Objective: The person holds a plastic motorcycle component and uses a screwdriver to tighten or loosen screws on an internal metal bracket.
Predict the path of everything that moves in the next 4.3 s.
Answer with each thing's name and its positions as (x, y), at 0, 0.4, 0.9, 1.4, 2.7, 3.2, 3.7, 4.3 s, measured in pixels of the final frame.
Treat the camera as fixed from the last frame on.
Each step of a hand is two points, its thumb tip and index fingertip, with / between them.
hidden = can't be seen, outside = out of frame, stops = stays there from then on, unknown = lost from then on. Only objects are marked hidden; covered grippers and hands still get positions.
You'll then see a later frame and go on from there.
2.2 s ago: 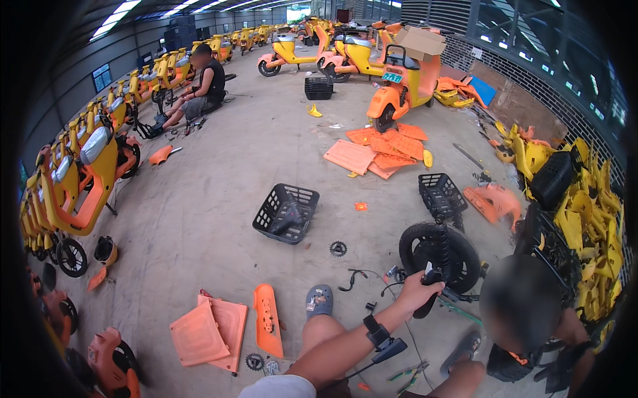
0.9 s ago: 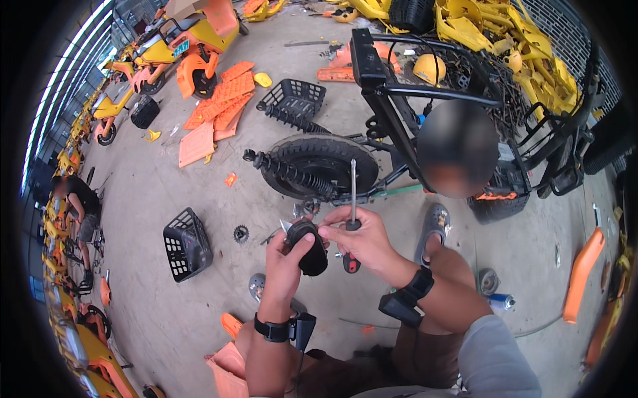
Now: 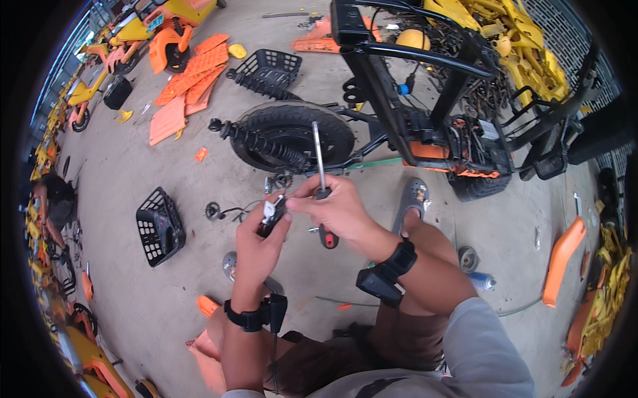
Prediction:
black and white plastic lamp unit with cable: (271, 216) (279, 214) (281, 234) (280, 234) (221, 220) stops
screwdriver with black and red handle: (324, 193) (328, 192) (323, 199) (319, 200) (311, 212) (288, 229) (290, 224) (290, 216)
left hand: (289, 216)/(283, 194) (294, 217)/(289, 197) (294, 224)/(295, 214) (288, 215)/(289, 204) (234, 213)/(219, 195) stops
right hand: (291, 202)/(299, 199) (294, 201)/(303, 195) (292, 206)/(289, 201) (292, 195)/(283, 196) (304, 221)/(294, 192) (297, 240)/(284, 214) (302, 240)/(287, 212) (318, 228)/(306, 203)

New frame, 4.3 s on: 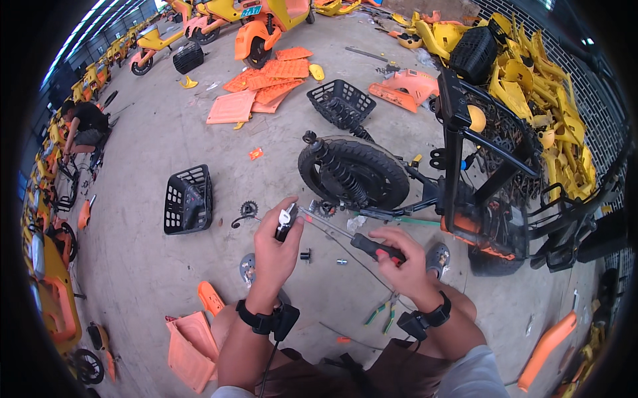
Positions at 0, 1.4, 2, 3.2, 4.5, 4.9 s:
screwdriver with black and red handle: (357, 241) (354, 225) (357, 226) (347, 230) (357, 235) (353, 234)
right hand: (376, 258)/(376, 235) (391, 234)/(395, 211) (393, 232)/(399, 210) (379, 240)/(387, 219) (385, 249)/(386, 232) (382, 245)/(374, 244)

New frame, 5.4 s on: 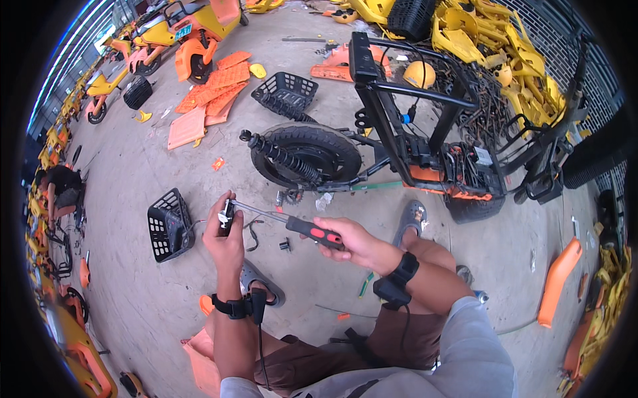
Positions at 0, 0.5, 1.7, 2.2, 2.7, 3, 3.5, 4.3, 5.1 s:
black and white plastic lamp unit with cable: (226, 217) (236, 214) (278, 233) (280, 238) (301, 254) (306, 244) (301, 241) (268, 227) (243, 225)
screwdriver with black and red handle: (292, 223) (306, 212) (323, 195) (345, 182) (347, 179) (350, 174) (346, 178) (327, 195) (301, 240)
left hand: (238, 215)/(229, 195) (203, 200)/(217, 188) (272, 210)/(278, 205) (274, 216)/(279, 216) (294, 228)/(307, 225) (297, 236)/(305, 223) (296, 244)/(305, 224) (239, 210)/(264, 200) (213, 211)/(234, 195)
right hand: (319, 218)/(305, 236) (325, 219)/(307, 228) (317, 207)/(301, 200) (329, 196)/(324, 181) (331, 192)/(327, 176) (334, 189)/(330, 173) (333, 193)/(326, 178) (327, 197)/(314, 197) (314, 247)/(299, 229)

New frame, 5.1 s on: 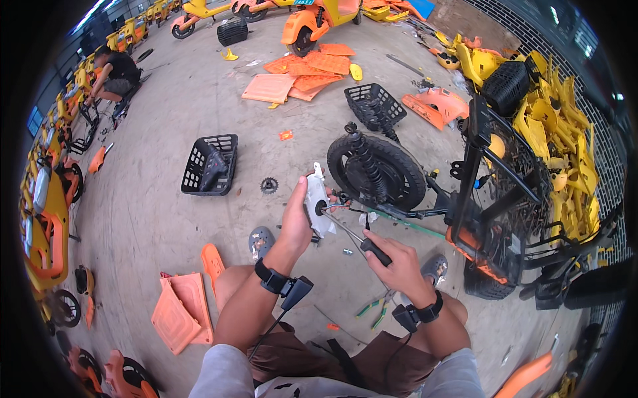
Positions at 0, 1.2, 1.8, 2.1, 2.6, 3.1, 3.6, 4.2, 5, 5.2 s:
black and white plastic lamp unit with cable: (318, 204) (329, 207) (345, 223) (330, 216) (307, 214) (344, 226) (357, 223) stops
screwdriver with black and red handle: (365, 244) (401, 226) (380, 225) (380, 223) (384, 237) (417, 217) (421, 216) (400, 231) (358, 255) (358, 257)
left hand: (298, 177)/(322, 174) (302, 174)/(337, 176) (329, 189)/(355, 199) (312, 180)/(325, 193) (285, 175)/(297, 185) (332, 198)/(333, 200) (350, 217)/(339, 211) (354, 231)/(345, 216) (353, 225)/(344, 210) (351, 226)/(344, 201)
right hand: (371, 255)/(368, 233) (392, 243)/(388, 229) (373, 239)/(373, 226) (373, 236)/(375, 225) (384, 257)/(375, 247) (407, 232)/(398, 217) (411, 231)/(405, 215) (392, 255)/(387, 235) (355, 279)/(350, 264) (357, 281)/(350, 266)

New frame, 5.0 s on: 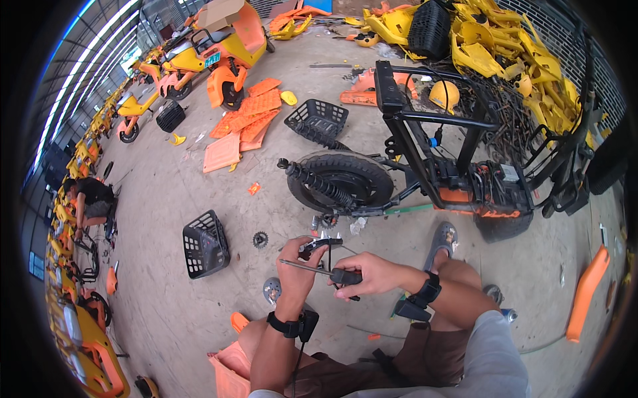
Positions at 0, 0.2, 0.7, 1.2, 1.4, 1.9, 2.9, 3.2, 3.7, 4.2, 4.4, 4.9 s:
black and white plastic lamp unit with cable: (319, 245) (320, 246) (334, 250) (346, 270) (342, 269) (342, 273) (357, 278) (351, 272) (338, 245) (341, 242) (336, 241) (341, 239)
screwdriver with black and red handle: (334, 275) (334, 276) (340, 267) (377, 203) (373, 207) (366, 210) (358, 219) (354, 224) (358, 225) (369, 219) stops
left hand: (324, 248)/(309, 239) (323, 250)/(305, 232) (338, 260)/(330, 227) (341, 262)/(346, 230) (352, 268)/(343, 231) (356, 275)/(342, 238) (371, 287)/(356, 264) (368, 279)/(346, 256) (342, 234)/(336, 224) (348, 232)/(342, 223) (344, 236)/(336, 229) (351, 248)/(333, 227)
right hand: (340, 297)/(332, 285) (341, 298)/(332, 287) (350, 294)/(339, 284) (369, 224)/(364, 219) (364, 222)/(362, 217) (356, 229)/(354, 226) (354, 245)/(348, 235) (349, 240)/(346, 235) (353, 235)/(351, 234) (366, 227)/(359, 226) (368, 226)/(358, 229) (365, 215)/(357, 232)

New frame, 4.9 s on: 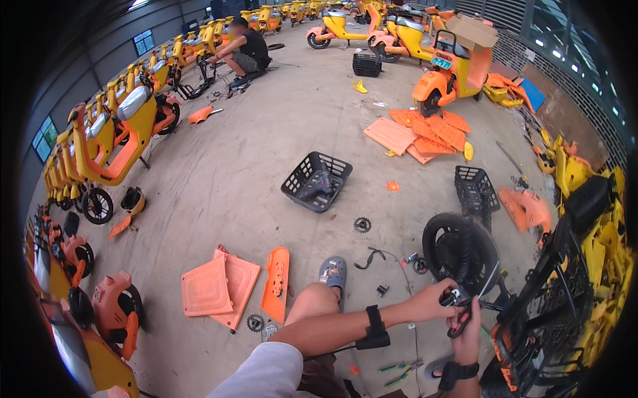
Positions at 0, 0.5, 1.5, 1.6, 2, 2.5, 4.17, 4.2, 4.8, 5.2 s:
black and white plastic lamp unit with cable: (451, 298) (452, 294) (429, 308) (426, 310) (419, 307) (426, 307) (427, 317) (425, 316) (428, 303) (429, 301)
screwdriver with black and red handle: (475, 300) (473, 301) (475, 302) (474, 303) (462, 303) (462, 305) (484, 308) (483, 307) (457, 311) (455, 309)
left hand: (455, 310)/(455, 285) (454, 307)/(454, 283) (456, 290)/(453, 283) (453, 283)/(451, 282) (437, 272)/(437, 278) (440, 278)/(443, 288) (442, 287)/(446, 304) (442, 287)/(446, 304) (436, 270)/(441, 286) (434, 267)/(444, 280)
right hand: (477, 298)/(461, 303) (475, 296)/(460, 302) (473, 299)/(464, 302) (470, 299)/(461, 304) (452, 301)/(449, 304) (449, 307)/(448, 303) (476, 303)/(465, 301) (475, 303)/(464, 301) (440, 313)/(439, 304) (441, 313)/(434, 311)

